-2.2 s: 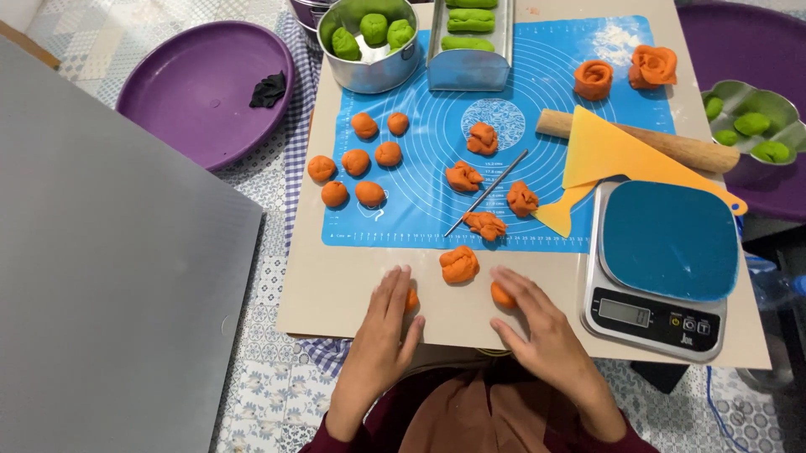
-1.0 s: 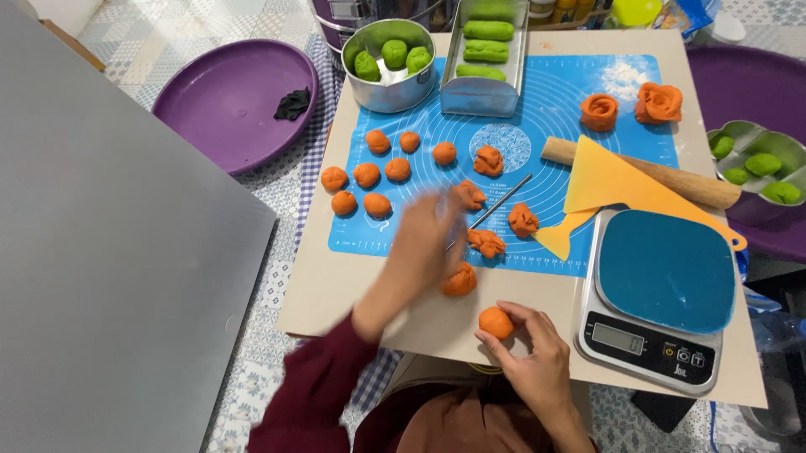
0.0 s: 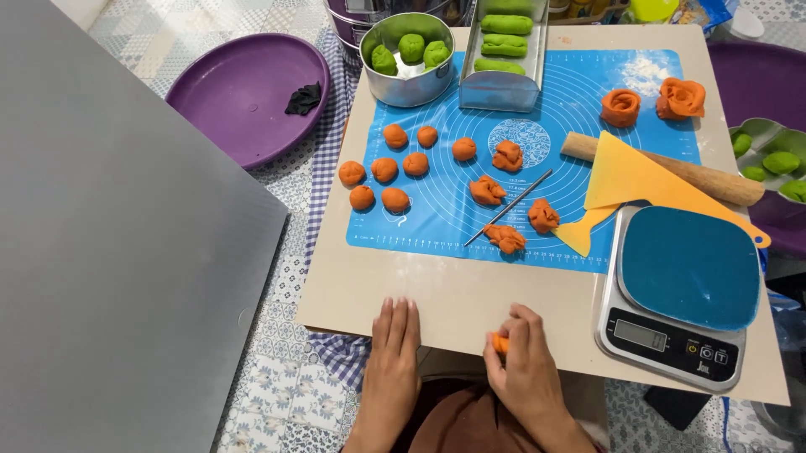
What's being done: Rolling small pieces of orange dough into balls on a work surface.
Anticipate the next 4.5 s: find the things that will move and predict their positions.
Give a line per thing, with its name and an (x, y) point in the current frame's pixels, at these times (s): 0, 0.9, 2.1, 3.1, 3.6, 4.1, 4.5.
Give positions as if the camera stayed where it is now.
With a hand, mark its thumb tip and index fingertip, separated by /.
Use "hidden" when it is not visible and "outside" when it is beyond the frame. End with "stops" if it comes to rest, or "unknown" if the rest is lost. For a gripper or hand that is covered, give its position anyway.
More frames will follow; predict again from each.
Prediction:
orange dough ball: hidden hidden (411, 330) (403, 315) (400, 309) hidden hidden
orange dough ball: (502, 342) hidden (556, 372) hidden hidden (518, 360) hidden
left hand: (393, 354)/(414, 301) (427, 278)/(420, 250) (419, 331)/(419, 304) (429, 280)/(427, 247) (418, 299)/(404, 263) (403, 317)/(393, 296) (436, 265)/(421, 232)
right hand: (487, 336)/(501, 328) (472, 293)/(488, 251) (533, 359)/(529, 335) (469, 305)/(474, 258) (500, 321)/(503, 277) (502, 369)/(505, 325) (482, 287)/(492, 238)

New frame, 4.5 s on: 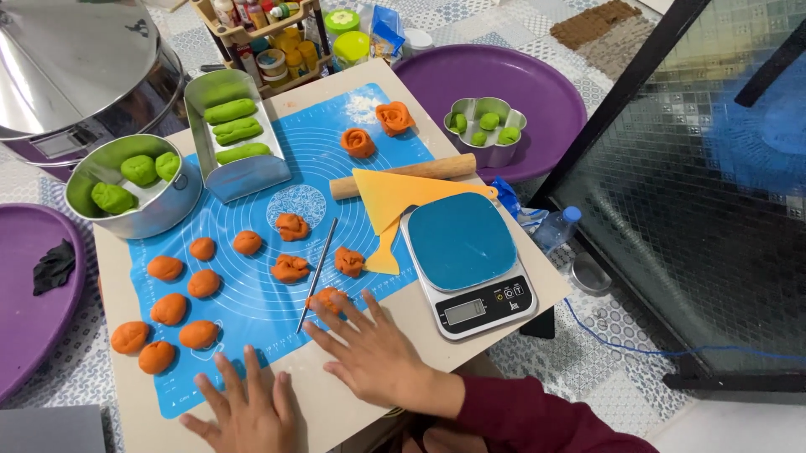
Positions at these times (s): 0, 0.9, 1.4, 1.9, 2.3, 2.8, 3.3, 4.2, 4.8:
right hand: (328, 373)/(307, 326) (385, 412)/(362, 373) (332, 392)/(315, 349) (339, 392)/(320, 344) (384, 409)/(358, 380) (342, 375)/(325, 340) (337, 385)/(320, 351) (321, 399)/(310, 351) (351, 389)/(322, 360)

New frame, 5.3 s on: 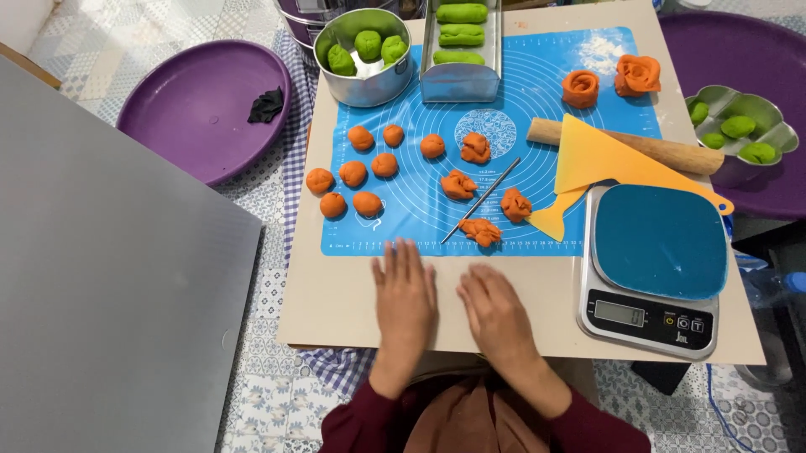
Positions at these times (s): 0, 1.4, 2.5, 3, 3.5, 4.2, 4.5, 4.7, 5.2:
left hand: (430, 274)/(412, 245) (416, 357)/(424, 318) (404, 352)/(415, 310) (418, 357)/(429, 312) (430, 344)/(438, 305) (400, 332)/(384, 299) (434, 323)/(434, 289) (399, 346)/(385, 307) (397, 369)/(418, 315)
right hand: (462, 296)/(463, 279) (495, 346)/(502, 299) (499, 353)/(479, 311) (494, 348)/(476, 310) (481, 347)/(459, 311) (494, 349)/(489, 303) (448, 336)/(443, 301) (486, 355)/(482, 305) (492, 362)/(493, 315)

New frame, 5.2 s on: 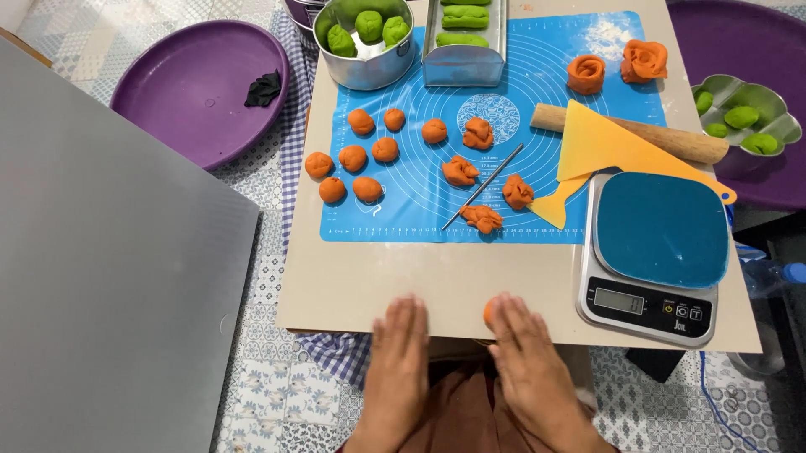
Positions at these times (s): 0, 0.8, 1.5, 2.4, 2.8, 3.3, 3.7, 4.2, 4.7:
orange dough ball: hidden hidden (408, 296) (409, 287) (409, 282) (407, 169) stops
orange dough ball: (494, 313) (484, 304) (477, 296) (491, 300) (490, 290) (480, 294) hidden hidden hidden
left hand: (397, 353)/(418, 301) (427, 275)/(411, 251) (441, 309)/(430, 268) (423, 294)/(416, 265) (417, 299)/(410, 263) (410, 177)/(408, 154) (463, 328)/(459, 290) (454, 317)/(450, 289) (432, 275)/(423, 249)
right hand: (492, 347)/(493, 301) (443, 294)/(449, 258) (442, 316)/(443, 270) (478, 306)/(483, 266) (483, 316)/(491, 265) (464, 312)/(481, 276) (469, 324)/(455, 307) (459, 321)/(452, 292) (473, 303)/(470, 281)

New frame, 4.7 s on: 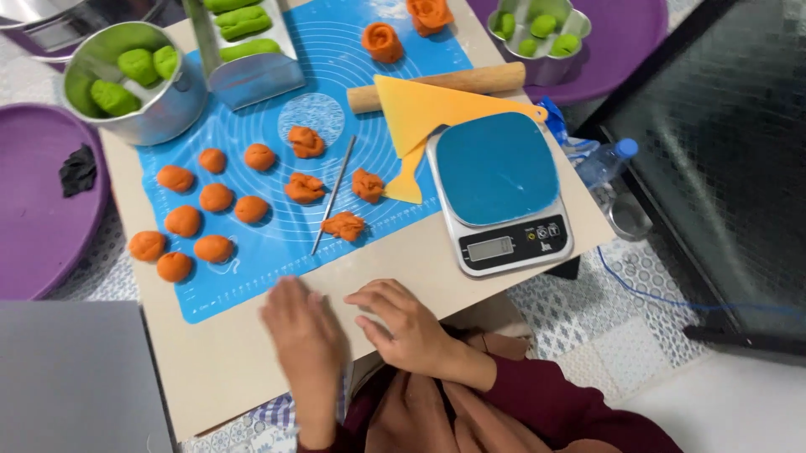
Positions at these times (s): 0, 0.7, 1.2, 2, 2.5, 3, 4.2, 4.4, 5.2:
left hand: (316, 305)/(297, 282) (325, 317)/(304, 294) (316, 347)/(296, 318) (320, 352)/(302, 326) (321, 359)/(311, 330) (213, 292)/(174, 278) (324, 374)/(301, 330) (301, 313)/(267, 281) (310, 283)/(273, 253)
right hand: (358, 319)/(346, 300) (359, 246)/(326, 213) (356, 295)/(338, 289) (378, 325)/(360, 303) (357, 325)/(346, 285) (332, 311)/(326, 262) (373, 296)/(359, 274) (324, 305)/(321, 252) (319, 292)/(304, 241)

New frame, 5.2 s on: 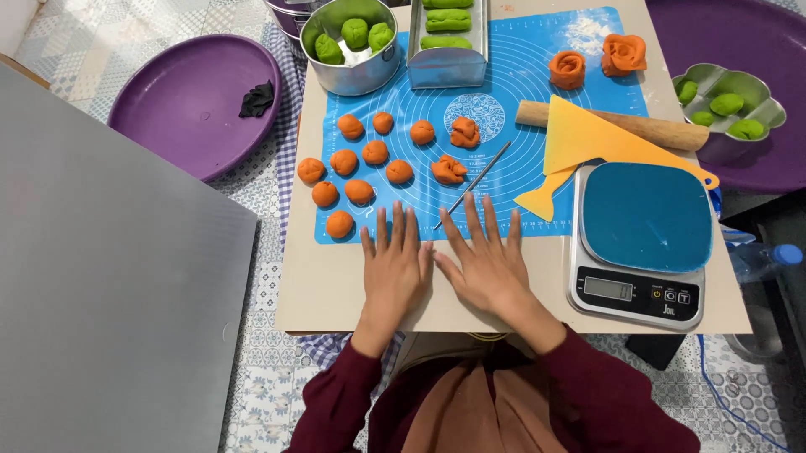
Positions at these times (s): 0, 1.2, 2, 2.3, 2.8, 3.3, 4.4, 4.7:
orange dough lump: hidden hidden hidden hidden (408, 323) hidden hidden (401, 305)
left hand: (429, 249)/(409, 212) (416, 266)/(401, 239) (434, 288)/(430, 253) (415, 308)/(405, 269) (409, 313)/(390, 277) (423, 324)/(434, 287) (438, 287)/(429, 254) (408, 311)/(394, 278)
right hand: (437, 259)/(443, 209) (465, 250)/(480, 216) (450, 285)/(457, 241) (479, 303)/(476, 257) (483, 309)/(490, 265) (466, 307)/(460, 270) (447, 282)/(443, 242) (475, 308)/(480, 259)

